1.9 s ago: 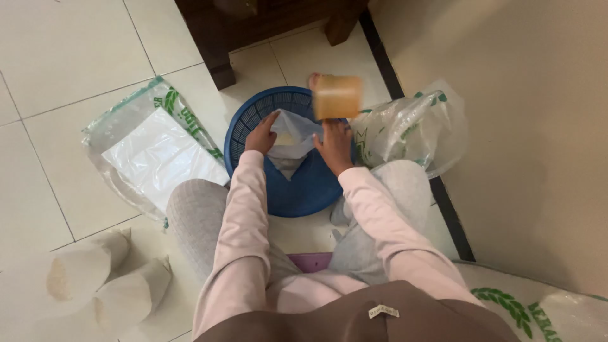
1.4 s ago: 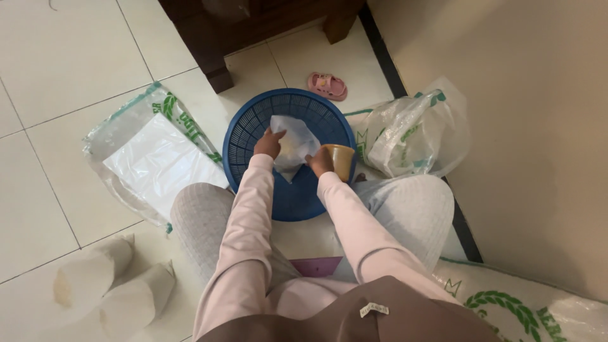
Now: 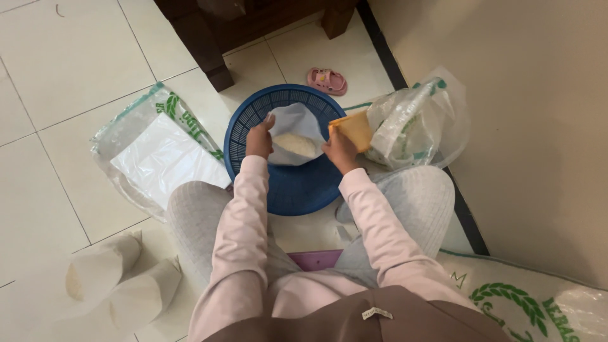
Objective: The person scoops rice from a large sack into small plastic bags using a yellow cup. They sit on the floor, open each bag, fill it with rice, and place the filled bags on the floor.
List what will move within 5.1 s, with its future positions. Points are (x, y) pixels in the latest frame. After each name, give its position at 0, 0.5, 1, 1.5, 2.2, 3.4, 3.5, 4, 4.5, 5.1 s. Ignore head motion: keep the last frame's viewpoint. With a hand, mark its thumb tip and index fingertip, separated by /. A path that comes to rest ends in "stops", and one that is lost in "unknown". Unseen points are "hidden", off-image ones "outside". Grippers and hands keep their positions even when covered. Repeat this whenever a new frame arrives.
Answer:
yellow plastic cup: (352, 132) (340, 114) (336, 97) (457, 105) (393, 112) (389, 113) hidden hidden hidden hidden
open rice sack with green print: (416, 123) (416, 123) (416, 123) (416, 123) (421, 117) (418, 103) stops
left hand: (265, 136)/(273, 119) (268, 160)/(277, 129) (269, 141)/(272, 110) (378, 122)/(360, 91) (387, 112)/(378, 103) (384, 108)/(382, 109) (384, 107)/(382, 107) (390, 115)/(392, 109) stops
right hand: (325, 145)/(330, 138) (311, 136)/(318, 125) (327, 107)/(327, 113) (493, 106)/(471, 125) (382, 128)/(382, 126) (391, 101)/(400, 91) (399, 99)/(409, 91) (359, 125)/(363, 120) (380, 122)/(381, 122) (378, 122)/(381, 125)

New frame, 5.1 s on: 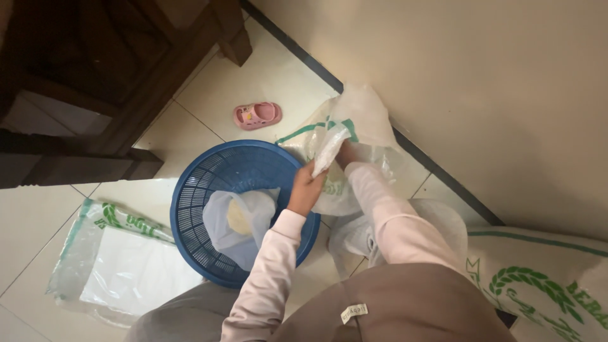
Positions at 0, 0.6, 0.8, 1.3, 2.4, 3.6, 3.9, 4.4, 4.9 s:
yellow plastic cup: hidden hidden hidden hidden (343, 167) (348, 169) (349, 169) (356, 166) (381, 165)
open rice sack with green print: (350, 145) (360, 147) (359, 149) (360, 159) (369, 163) (365, 154) (352, 157) (356, 153) (363, 156)
left hand: (326, 170)/(326, 160) (363, 181)/(362, 174) (369, 180)/(369, 170) (344, 167)/(344, 159) (330, 166)/(331, 161) (358, 176)/(352, 155) (341, 160)/(338, 146) (321, 148)/(320, 139) (332, 159)/(319, 135)
right hand: (333, 143)/(338, 142) (341, 153)/(348, 156) (341, 156)/(348, 160) (340, 152)/(339, 162) (352, 172)/(354, 178) (350, 172)/(344, 181) (351, 175)/(349, 186) (371, 177)/(366, 185) (399, 177)/(394, 186)

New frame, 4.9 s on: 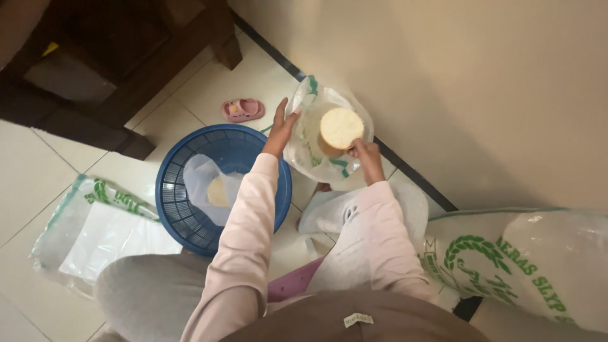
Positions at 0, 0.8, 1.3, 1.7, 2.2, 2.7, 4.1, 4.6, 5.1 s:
yellow plastic cup: (340, 131) (290, 117) (215, 165) (218, 172) (234, 174) (240, 167) (226, 150) (325, 93) (320, 129)
small translucent plastic bag: (213, 190) (213, 190) (233, 195) (232, 195) (229, 196) (225, 191) (236, 184) (217, 182) (217, 182)
left hand: (296, 112)/(287, 97) (192, 171)/(191, 167) (223, 187)/(207, 176) (222, 193)/(205, 172) (226, 195)/(206, 171) (227, 197)/(209, 170) (227, 185)/(211, 169) (250, 155)/(250, 143) (298, 136)/(290, 123)
right hand: (355, 140)/(351, 150) (314, 120)/(315, 132) (235, 163)/(241, 173) (235, 168)/(241, 177) (239, 172)/(251, 172) (235, 179)/(243, 170) (233, 178)/(242, 176) (368, 93)/(370, 108) (331, 123)/(321, 132)

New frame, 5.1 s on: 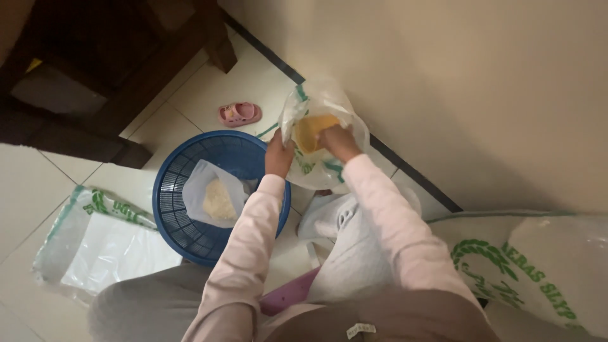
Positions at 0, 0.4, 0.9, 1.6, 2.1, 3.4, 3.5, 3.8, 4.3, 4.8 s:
yellow plastic cup: (314, 133) (317, 120) hidden hidden hidden (309, 124) (309, 124) (318, 129) (333, 126) (277, 133)
open rice sack with green print: (322, 136) (320, 121) (314, 117) (317, 124) (325, 125) (316, 129) (317, 129) (319, 129) (318, 124) (337, 119)
left hand: (292, 141)/(284, 128) (284, 138)/(283, 125) (283, 137)/(283, 124) (286, 140)/(288, 126) (316, 148)/(317, 124) (290, 120)/(282, 106) (290, 120)/(282, 105) (293, 122)/(279, 105) (270, 124)/(270, 109) (205, 158)/(203, 149)
right hand: (326, 126)/(315, 136) (311, 122)/(314, 112) (297, 127)/(299, 116) (295, 135)/(297, 131) (296, 136)/(299, 137) (322, 131)/(318, 141) (323, 132)/(319, 141) (334, 136)/(331, 146) (355, 132)/(352, 143) (306, 133)/(303, 143)

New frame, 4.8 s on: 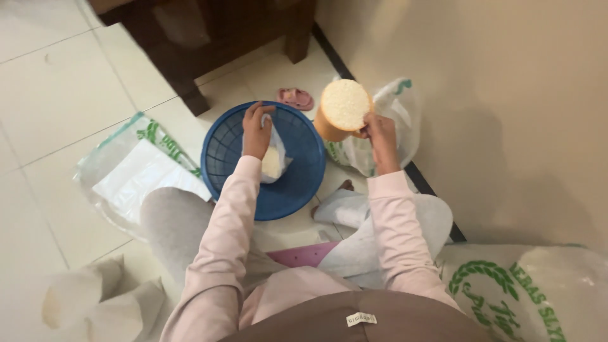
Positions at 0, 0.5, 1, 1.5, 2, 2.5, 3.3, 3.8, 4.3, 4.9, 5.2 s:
yellow plastic cup: (343, 110) (262, 131) (263, 147) (268, 151) (275, 147) (270, 130) (314, 115) (381, 136) (367, 134) (356, 132) (353, 135)
small translucent plastic bag: (272, 156) (266, 166) (267, 166) (264, 163) (262, 163) (259, 161) (264, 152) (256, 158) stops
open rice sack with green print: (382, 128) (382, 128) (382, 128) (382, 128) (382, 128) (382, 128) (382, 128) (362, 135) (359, 133) (362, 127) (364, 127)
left hand: (269, 118)/(270, 109) (253, 157)/(247, 144) (249, 164)/(241, 137) (253, 167)/(242, 137) (249, 167)/(242, 136) (252, 165)/(242, 135) (250, 156)/(244, 133) (347, 141)/(333, 119) (325, 140)/(320, 140) (331, 138)/(327, 135) (333, 134)/(328, 136)
right hand: (368, 117)/(362, 125) (282, 130)/(283, 140) (278, 144)/(282, 156) (270, 149)/(279, 151) (262, 152)/(266, 151) (262, 157)/(263, 157) (348, 107)/(344, 114) (393, 128)/(392, 130) (356, 132)/(359, 128) (336, 126)/(340, 118) (357, 131)/(353, 137)

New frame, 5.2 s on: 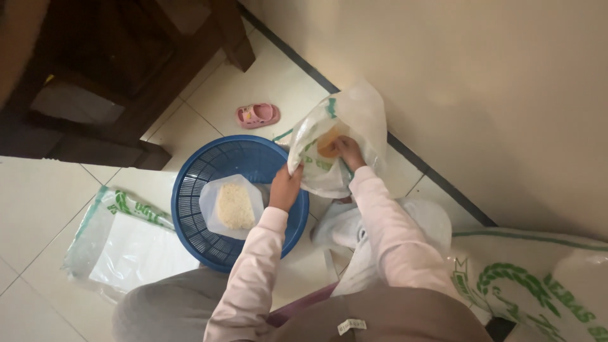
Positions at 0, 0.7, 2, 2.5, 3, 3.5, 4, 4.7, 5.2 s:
yellow plastic cup: (332, 143) (347, 152) (226, 173) (235, 182) (324, 142) (338, 138) (334, 152) hidden hidden
small translucent plastic bag: (232, 206) (241, 209) (241, 198) (238, 200) (230, 203) (230, 203) (230, 203) (238, 200) (241, 200)
open rice sack with green print: (337, 140) (328, 152) (328, 152) (328, 152) (328, 152) (337, 141) stops
left hand: (301, 164)/(298, 164) (233, 194)/(233, 185) (225, 203)/(211, 187) (219, 202)/(210, 189) (268, 181)/(263, 172) (298, 161)/(295, 153) (238, 181)/(225, 168) (216, 211)/(217, 217) (215, 210)/(213, 206)
right hand: (334, 138)/(331, 145) (378, 159)/(369, 162) (234, 203)/(236, 199) (247, 181)/(253, 185) (366, 142)/(366, 149) (334, 136)/(334, 136) (359, 141)/(355, 140) (260, 183)/(267, 184) (252, 179)/(262, 177)

